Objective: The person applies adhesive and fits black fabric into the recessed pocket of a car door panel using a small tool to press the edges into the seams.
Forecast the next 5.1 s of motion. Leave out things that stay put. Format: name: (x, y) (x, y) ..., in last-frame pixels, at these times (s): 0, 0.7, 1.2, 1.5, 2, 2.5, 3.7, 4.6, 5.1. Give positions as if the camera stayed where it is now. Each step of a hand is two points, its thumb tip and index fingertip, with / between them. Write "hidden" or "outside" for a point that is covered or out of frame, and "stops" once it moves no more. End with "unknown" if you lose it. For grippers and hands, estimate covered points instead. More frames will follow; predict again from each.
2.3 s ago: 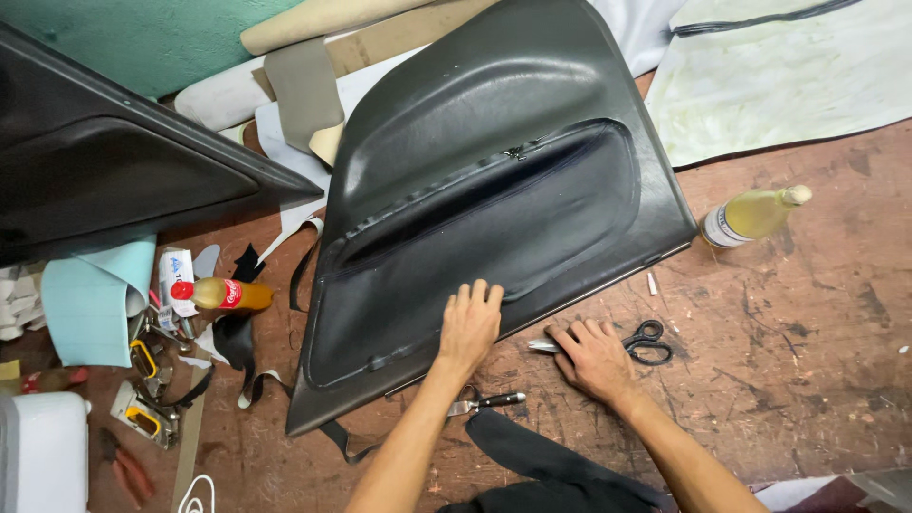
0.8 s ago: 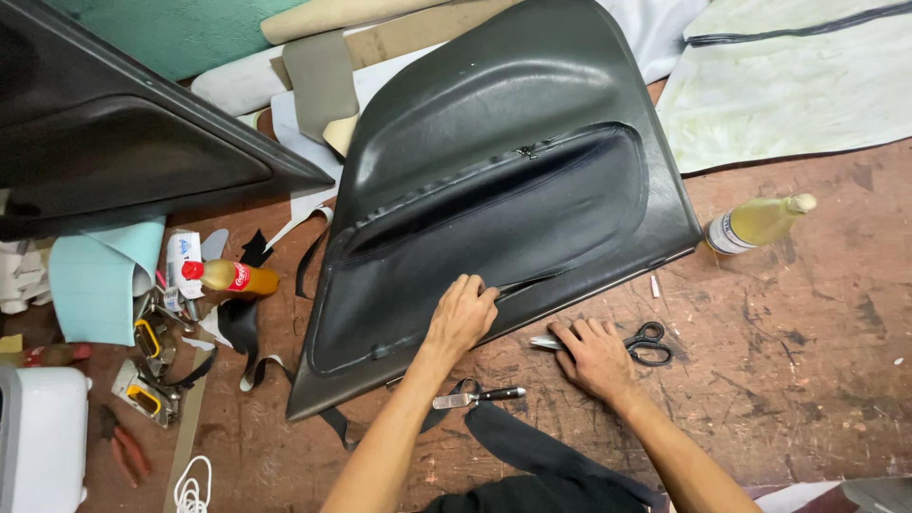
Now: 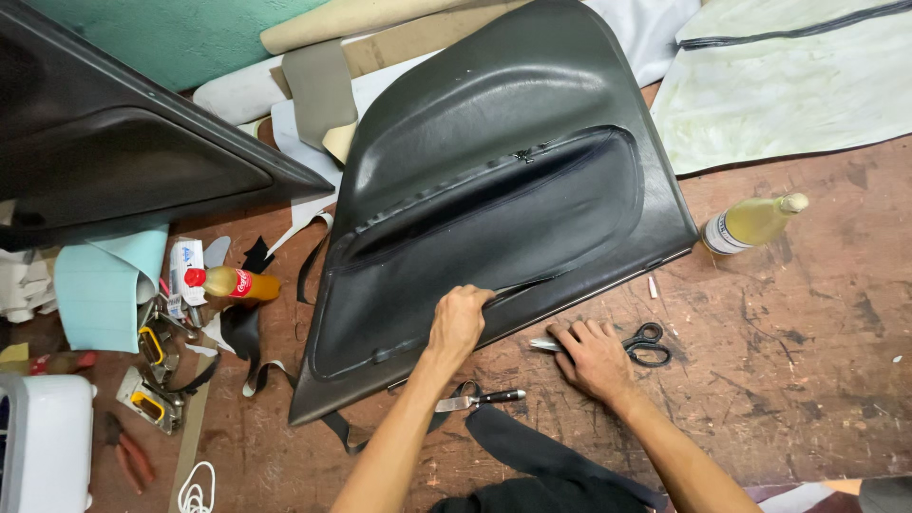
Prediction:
left hand: (474, 302)/(490, 291) (481, 314)/(491, 303) (491, 308)/(490, 302) (487, 301)/(483, 295) (495, 314)/(486, 306) (480, 313)/(480, 301) (472, 316)/(479, 299) (482, 302)/(480, 296) (482, 307)/(481, 300)

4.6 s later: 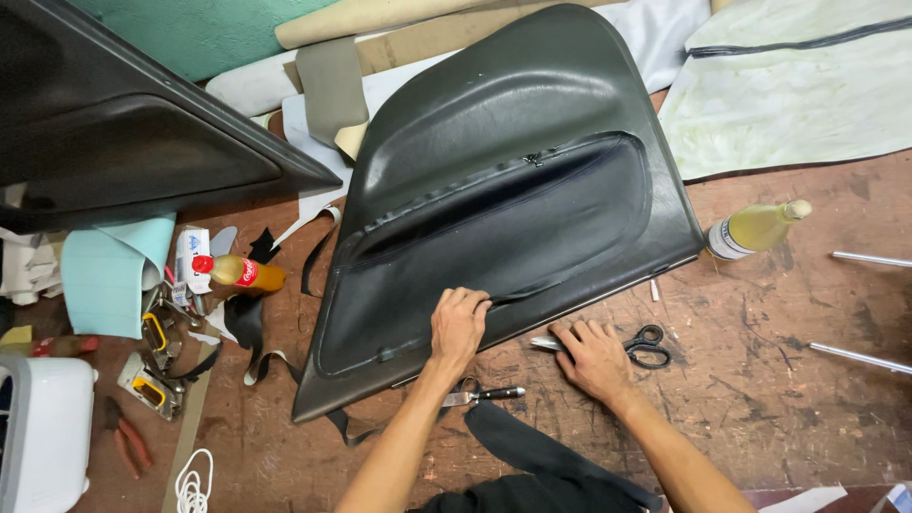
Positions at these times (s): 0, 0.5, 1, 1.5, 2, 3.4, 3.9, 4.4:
black-handled scissors: (621, 345) (621, 345) (621, 345) (569, 339) stops
right hand: (558, 353)/(554, 322) (557, 355)/(552, 328) (554, 354)/(549, 326) (523, 338)/(499, 300) (518, 339)/(504, 301) stops

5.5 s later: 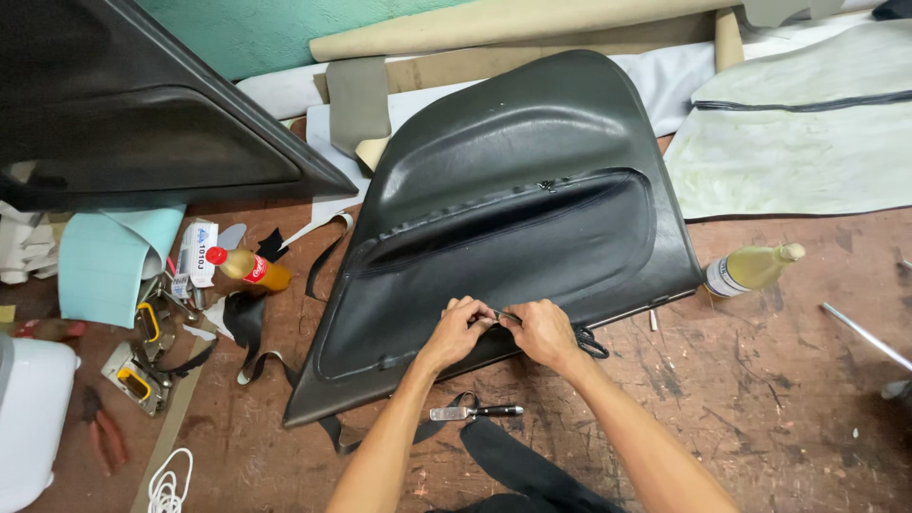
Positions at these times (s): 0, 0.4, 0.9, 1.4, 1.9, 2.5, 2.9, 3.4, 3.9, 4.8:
black-handled scissors: (567, 335) (570, 338) (568, 335) (567, 352) (574, 368) (578, 370) stops
left hand: (490, 321)/(490, 320) (498, 328)/(494, 321) (494, 330)/(494, 325) (495, 329)/(495, 322) (495, 332)/(495, 328) (497, 331)/(496, 327) (497, 332)/(497, 329) (498, 329)/(497, 324) (496, 321)/(495, 318) (504, 335)/(505, 326)
right hand: (503, 317)/(505, 313) (503, 318)/(506, 315) (502, 320)/(504, 315) (513, 345)/(506, 323) (513, 367)/(520, 351) (513, 379)/(527, 366) (513, 383)/(525, 370) (516, 384)/(526, 366) stops

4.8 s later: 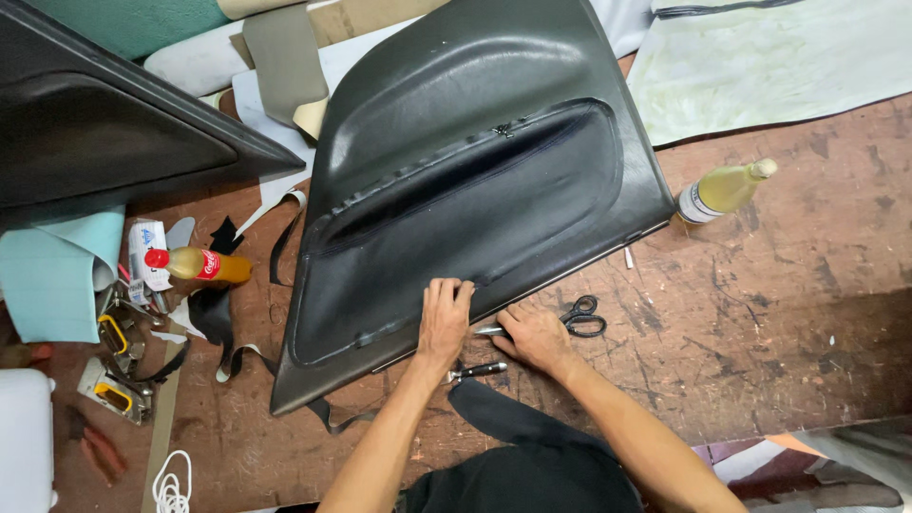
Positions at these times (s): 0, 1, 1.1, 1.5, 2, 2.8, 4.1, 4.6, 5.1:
left hand: (471, 294)/(471, 285) (467, 290)/(467, 281) (469, 286)/(466, 280) (468, 285)/(461, 279) (463, 285)/(460, 281) (459, 279)/(456, 277) (466, 273)/(463, 270) stops

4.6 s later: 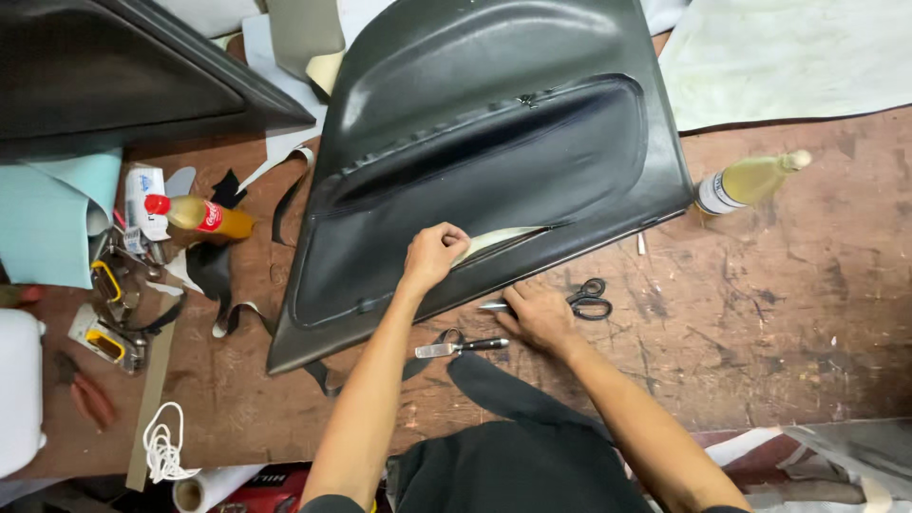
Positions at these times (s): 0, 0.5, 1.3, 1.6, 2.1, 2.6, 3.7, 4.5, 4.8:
left hand: (468, 243)/(466, 239) (475, 244)/(472, 242) (474, 247)/(473, 244) (474, 247)/(471, 244) (483, 261)/(474, 249) (483, 261)/(472, 248) (483, 264)/(481, 258) (486, 269)/(485, 260) (489, 269)/(486, 259)

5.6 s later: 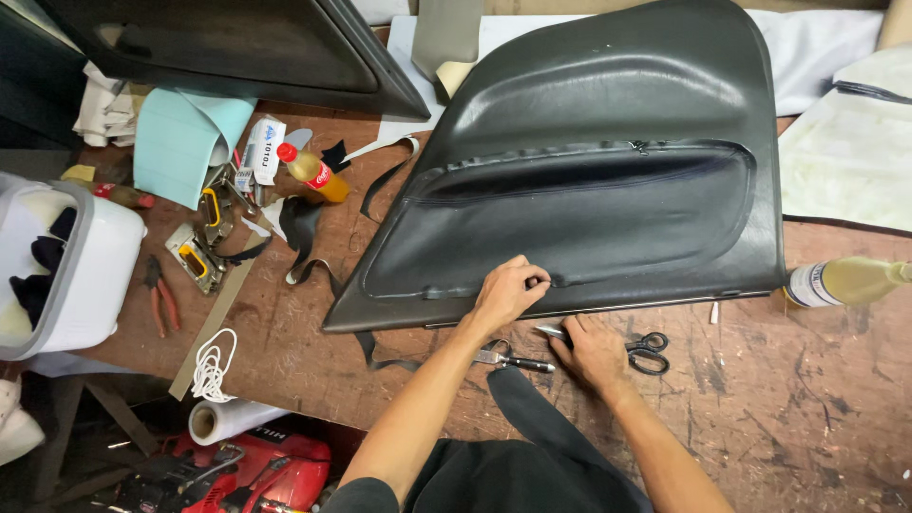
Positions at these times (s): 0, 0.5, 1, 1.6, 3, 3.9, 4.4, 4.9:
left hand: (545, 286)/(546, 278) (543, 287)/(545, 279) (543, 289)/(544, 281) (545, 288)/(546, 280) (546, 287)/(547, 279) (546, 289)/(547, 278) (544, 284)/(547, 278) (537, 268)/(534, 266)

